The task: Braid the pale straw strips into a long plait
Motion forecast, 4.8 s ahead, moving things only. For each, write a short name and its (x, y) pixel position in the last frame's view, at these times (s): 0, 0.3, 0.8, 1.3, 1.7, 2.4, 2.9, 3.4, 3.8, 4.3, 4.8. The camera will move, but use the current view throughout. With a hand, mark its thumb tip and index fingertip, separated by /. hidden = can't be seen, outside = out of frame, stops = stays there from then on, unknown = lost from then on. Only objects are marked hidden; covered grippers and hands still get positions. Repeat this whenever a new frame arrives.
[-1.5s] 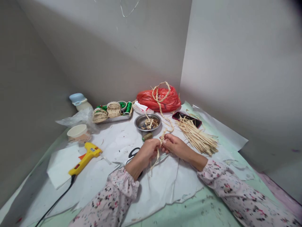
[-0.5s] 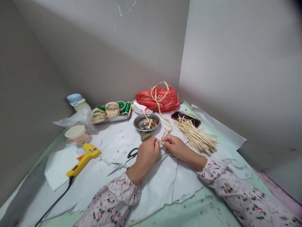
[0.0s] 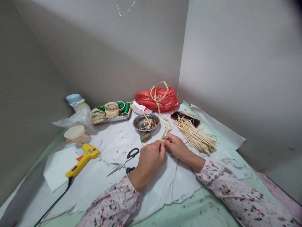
pale straw plait: (165, 132) (166, 132) (165, 131) (165, 131) (166, 131) (162, 132) (159, 133) (158, 133) stops
left hand: (162, 146)/(162, 150) (164, 148)/(162, 152) (164, 147)/(162, 148) (164, 148)/(163, 151) (159, 138)/(160, 145) (164, 141)/(160, 149) (160, 142)/(158, 149) (161, 140)/(154, 146) (159, 139)/(158, 146) stops
right hand: (163, 141)/(164, 144) (163, 139)/(164, 142) (162, 138)/(165, 141) (162, 139)/(165, 140) (163, 137)/(165, 139) (162, 141)/(162, 144) (163, 138)/(165, 144) (159, 149)/(160, 151) (158, 153)/(159, 155) (191, 137)/(192, 140) (186, 136)/(187, 140)

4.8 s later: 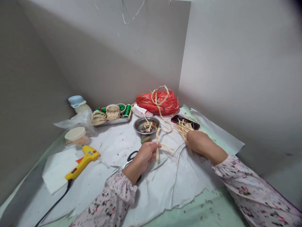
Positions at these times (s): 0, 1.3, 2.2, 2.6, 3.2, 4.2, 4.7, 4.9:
pale straw strips: (186, 137) (180, 137) (191, 137) (183, 142) (182, 153) (174, 158) (163, 167) (163, 168)
right hand: (186, 140)/(187, 143) (178, 142)/(176, 144) (180, 136)/(179, 135) (176, 140)/(174, 142) (171, 147)/(167, 145) (167, 153)/(160, 151) (172, 147)/(165, 140) (169, 147)/(163, 141)

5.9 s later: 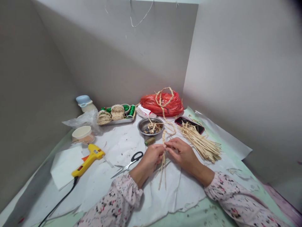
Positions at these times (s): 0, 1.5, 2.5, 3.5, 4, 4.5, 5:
pale straw plait: (164, 136) (169, 137) (169, 138) (172, 137) stops
left hand: (168, 147)/(165, 153) (171, 150)/(170, 157) (168, 151)/(168, 157) (169, 152)/(169, 157) (168, 159)/(170, 156) (170, 162)/(174, 159) (163, 142)/(164, 145)
right hand: (169, 149)/(164, 144) (170, 148)/(170, 156) (168, 150)/(169, 154) (171, 146)/(172, 150) (170, 146)/(169, 149) (171, 147)/(171, 149) (172, 145)/(172, 149)

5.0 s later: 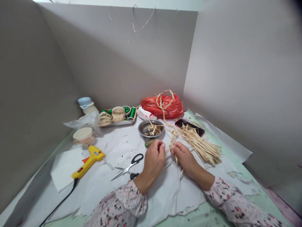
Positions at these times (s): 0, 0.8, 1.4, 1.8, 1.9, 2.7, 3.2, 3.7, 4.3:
pale straw plait: (173, 137) (170, 137) (169, 137) (169, 137) (169, 137) (167, 139) stops
left hand: (163, 145)/(165, 148) (169, 149)/(169, 158) (170, 149)/(169, 159) (172, 149)/(169, 158) (172, 149)/(169, 158) (169, 149)/(166, 157) (169, 149)/(166, 157) (169, 148)/(163, 155) (169, 148)/(164, 154)
right hand: (172, 148)/(173, 151) (170, 149)/(170, 154) (169, 149)/(170, 154) (169, 150)/(170, 154) (169, 150)/(170, 154) (170, 150)/(168, 155) (170, 147)/(171, 154) (168, 156)/(171, 161) (168, 161)/(167, 164)

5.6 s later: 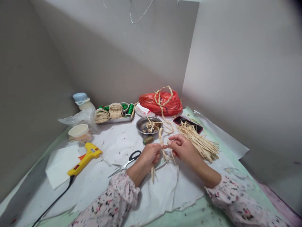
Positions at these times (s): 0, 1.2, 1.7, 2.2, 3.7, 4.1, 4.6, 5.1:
pale straw plait: (160, 135) (162, 134) (161, 134) (161, 133) (166, 137) (167, 137) (169, 134) (170, 135)
left hand: (166, 146)/(166, 149) (169, 145)/(166, 153) (167, 146)/(166, 152) (165, 146)/(166, 150) (164, 148)/(166, 156) (163, 147)/(163, 153) (166, 150)/(168, 156) (167, 149)/(170, 156)
right hand: (168, 142)/(168, 140) (167, 146)/(167, 145) (168, 148)/(164, 146) (171, 144)/(167, 139) (168, 149)/(167, 151) (169, 147)/(168, 150) (170, 146)/(169, 148) (170, 144)/(170, 146)

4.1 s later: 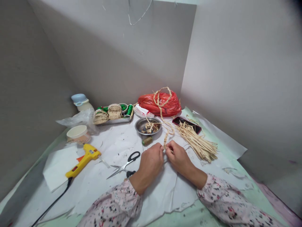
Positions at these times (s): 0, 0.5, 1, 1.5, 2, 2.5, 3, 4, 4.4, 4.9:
pale straw plait: (166, 137) (168, 135) (169, 135) (171, 134) (170, 134) (167, 135) (166, 136) (161, 136) (161, 135) (159, 134)
left hand: (161, 148)/(162, 154) (165, 151)/(166, 157) (166, 150)/(169, 156) (169, 157)/(169, 162) (159, 141)/(162, 143) (165, 146)/(166, 151) (166, 147)/(163, 155) (164, 145)/(159, 152) (165, 144)/(159, 152) (162, 143)/(162, 150)
right hand: (168, 148)/(167, 150) (169, 146)/(168, 149) (169, 145)/(168, 147) (168, 143)/(169, 147) (168, 143)/(170, 146) (166, 146)/(167, 151) (167, 147)/(165, 150) (165, 151)/(164, 152) (164, 155)/(161, 155) (185, 139)/(188, 139)

